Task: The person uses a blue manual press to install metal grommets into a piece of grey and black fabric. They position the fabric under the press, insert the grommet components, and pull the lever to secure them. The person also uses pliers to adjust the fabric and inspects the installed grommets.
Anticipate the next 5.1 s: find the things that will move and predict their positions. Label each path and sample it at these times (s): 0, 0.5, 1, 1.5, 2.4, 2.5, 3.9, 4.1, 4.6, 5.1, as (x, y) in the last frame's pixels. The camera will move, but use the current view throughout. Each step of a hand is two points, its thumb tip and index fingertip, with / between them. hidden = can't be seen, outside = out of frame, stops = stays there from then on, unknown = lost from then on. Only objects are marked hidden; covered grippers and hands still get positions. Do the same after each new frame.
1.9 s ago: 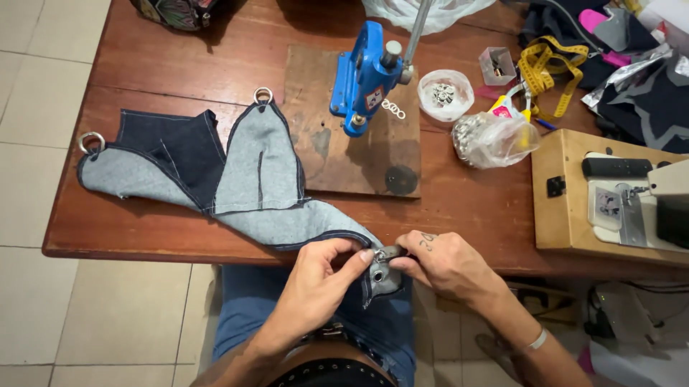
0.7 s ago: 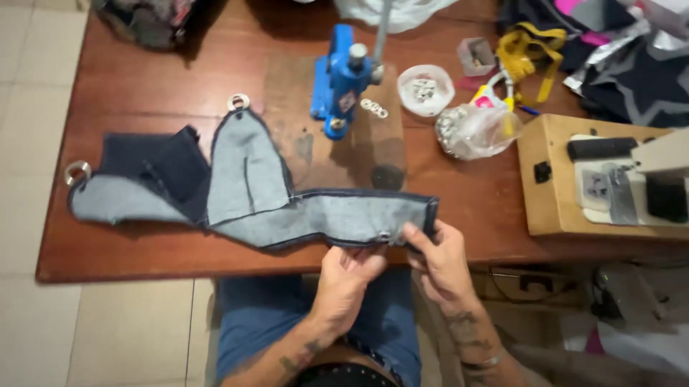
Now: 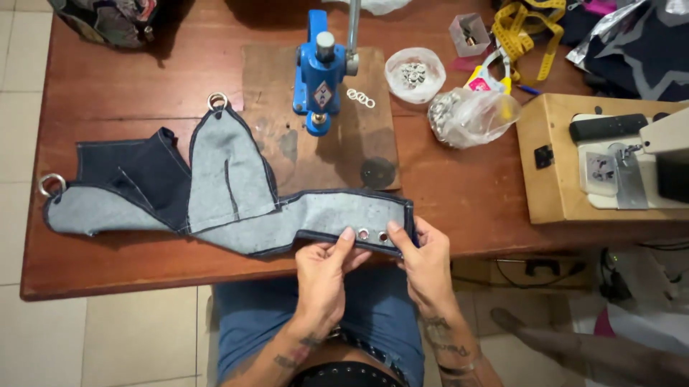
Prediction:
grey and dark denim garment: (228, 216) (231, 214) (232, 212) (232, 216) (230, 215) (231, 215) (214, 216) (205, 215) (205, 215) (227, 212)
left hand: (350, 230)/(360, 233) (354, 228)/(352, 220) (358, 231)/(351, 224) (360, 234)/(349, 215) (359, 234)/(361, 219) (360, 234)/(364, 219) (286, 216)/(281, 228) (283, 214)/(273, 227) (267, 211)/(270, 226) (356, 237)/(341, 212)
right hand: (390, 222)/(388, 222) (399, 217)/(394, 211) (406, 221)/(402, 213) (404, 221)/(403, 229) (401, 226)/(394, 222) (400, 227)/(394, 222) (330, 328)/(310, 315) (338, 322)/(316, 306) (351, 308)/(340, 300) (397, 219)/(404, 234)

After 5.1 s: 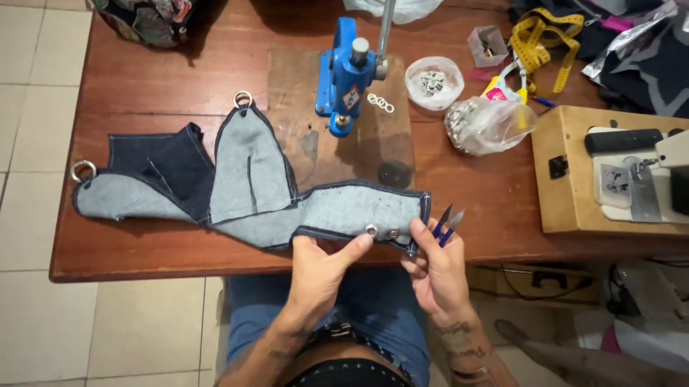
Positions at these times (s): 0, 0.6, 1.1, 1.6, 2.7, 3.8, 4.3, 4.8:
grey and dark denim garment: (250, 209) (248, 210) (246, 214) (247, 212) (231, 195) (217, 159) stops
blue-handled thread snips: (445, 228) (439, 228) (414, 275) (411, 247) (399, 155) (421, 140) (453, 176) (453, 176)
left hand: (374, 237)/(359, 213) (365, 233)/(355, 213) (358, 227)/(355, 218) (372, 238)/(363, 221) (309, 152)/(314, 157) (310, 108)/(312, 125) (320, 113)/(318, 125) (317, 115)/(318, 127)
right hand: (412, 223)/(419, 237) (406, 223)/(412, 237) (379, 267)/(398, 224) (383, 241)/(379, 229) (358, 151)/(374, 168) (407, 125)/(409, 128) (454, 7)/(475, 25) unknown

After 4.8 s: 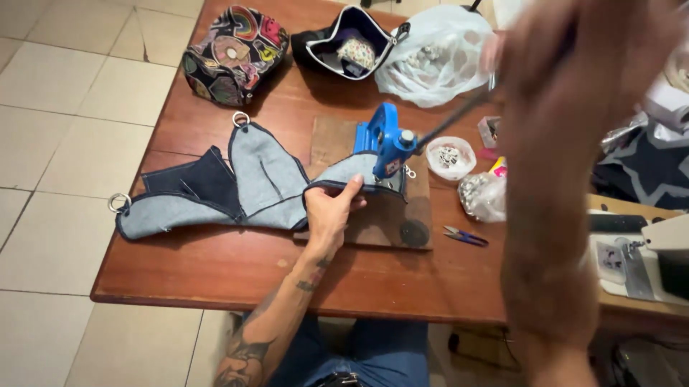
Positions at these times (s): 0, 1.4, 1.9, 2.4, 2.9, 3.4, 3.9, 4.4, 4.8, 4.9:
grey and dark denim garment: (267, 202) (271, 205) (266, 202) (272, 199) (269, 203) (271, 219) (279, 219) (267, 209) (266, 213) (263, 217)
blue-handled thread snips: (466, 236) (466, 236) (466, 236) (466, 236) (466, 236) (466, 236) (466, 236) (466, 236) (470, 245) (477, 245)
metal lever of the blue press: hidden (422, 243) (423, 221) (478, 32) (444, 98) stops
left hand: (359, 173)/(357, 182) (376, 140)/(381, 134) (379, 173)/(373, 156) (391, 210)/(366, 189) (353, 175)/(353, 186) (381, 233)/(367, 228) (360, 224)/(344, 226) (353, 236)/(335, 228) (343, 244)/(334, 242) (343, 247)/(331, 250)

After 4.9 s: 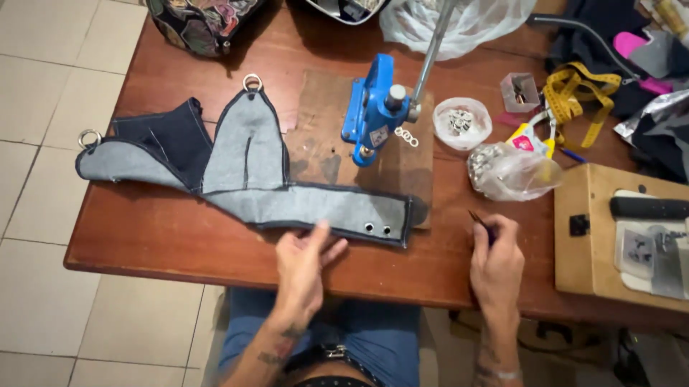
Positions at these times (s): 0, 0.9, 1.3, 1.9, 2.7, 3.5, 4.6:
grey and dark denim garment: (243, 185) (247, 186) (249, 185) (252, 194) (251, 198) (252, 198) (250, 206)
blue-handled thread snips: (482, 227) (383, 234) (392, 229) (392, 239) (384, 246) (384, 242) (403, 260)
left hand: (329, 222)/(320, 223) (355, 236)/(338, 223) (353, 240)/(357, 223) (363, 233)/(364, 230) (357, 240)/(361, 235) (360, 236)/(362, 234) (347, 307)/(343, 304)
right hand: (478, 228)/(487, 224) (368, 232)/(364, 226) (377, 231)/(374, 226) (373, 240)/(373, 232) (374, 246)/(373, 240) (370, 242)/(369, 235) (390, 267)/(393, 248)

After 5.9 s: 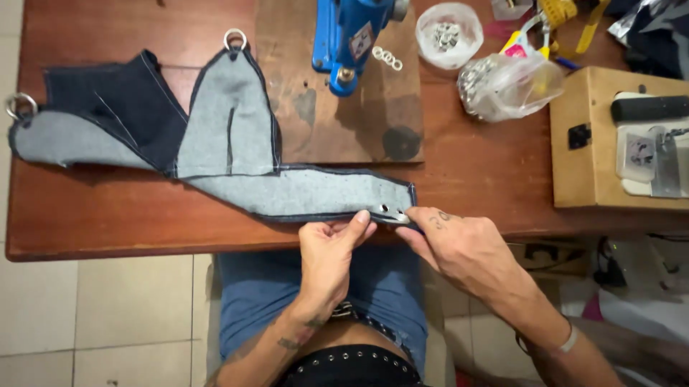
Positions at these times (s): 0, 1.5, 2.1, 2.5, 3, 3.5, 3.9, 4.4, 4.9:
left hand: (367, 212)/(363, 212) (373, 212)/(370, 211) (376, 215)/(371, 211) (375, 215)/(371, 210) (366, 215)/(374, 212) stops

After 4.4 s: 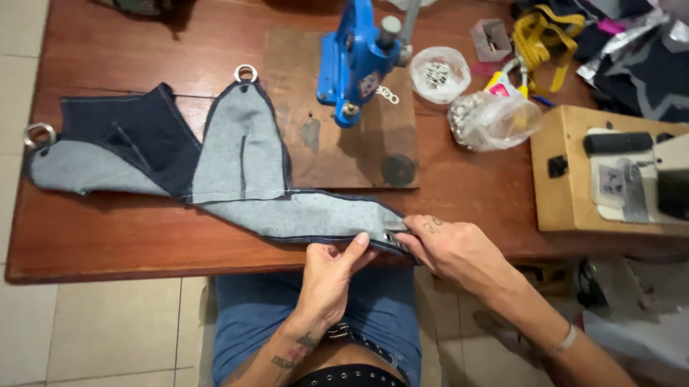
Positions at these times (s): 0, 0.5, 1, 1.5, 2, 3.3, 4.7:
blue-handled thread snips: (398, 229) (385, 235) stops
right hand: (400, 241)/(412, 231) (390, 246)/(401, 235) (388, 244)/(399, 237) (395, 246)/(401, 231) (388, 244)/(406, 236) (389, 247)/(406, 241) (390, 244)/(410, 240)

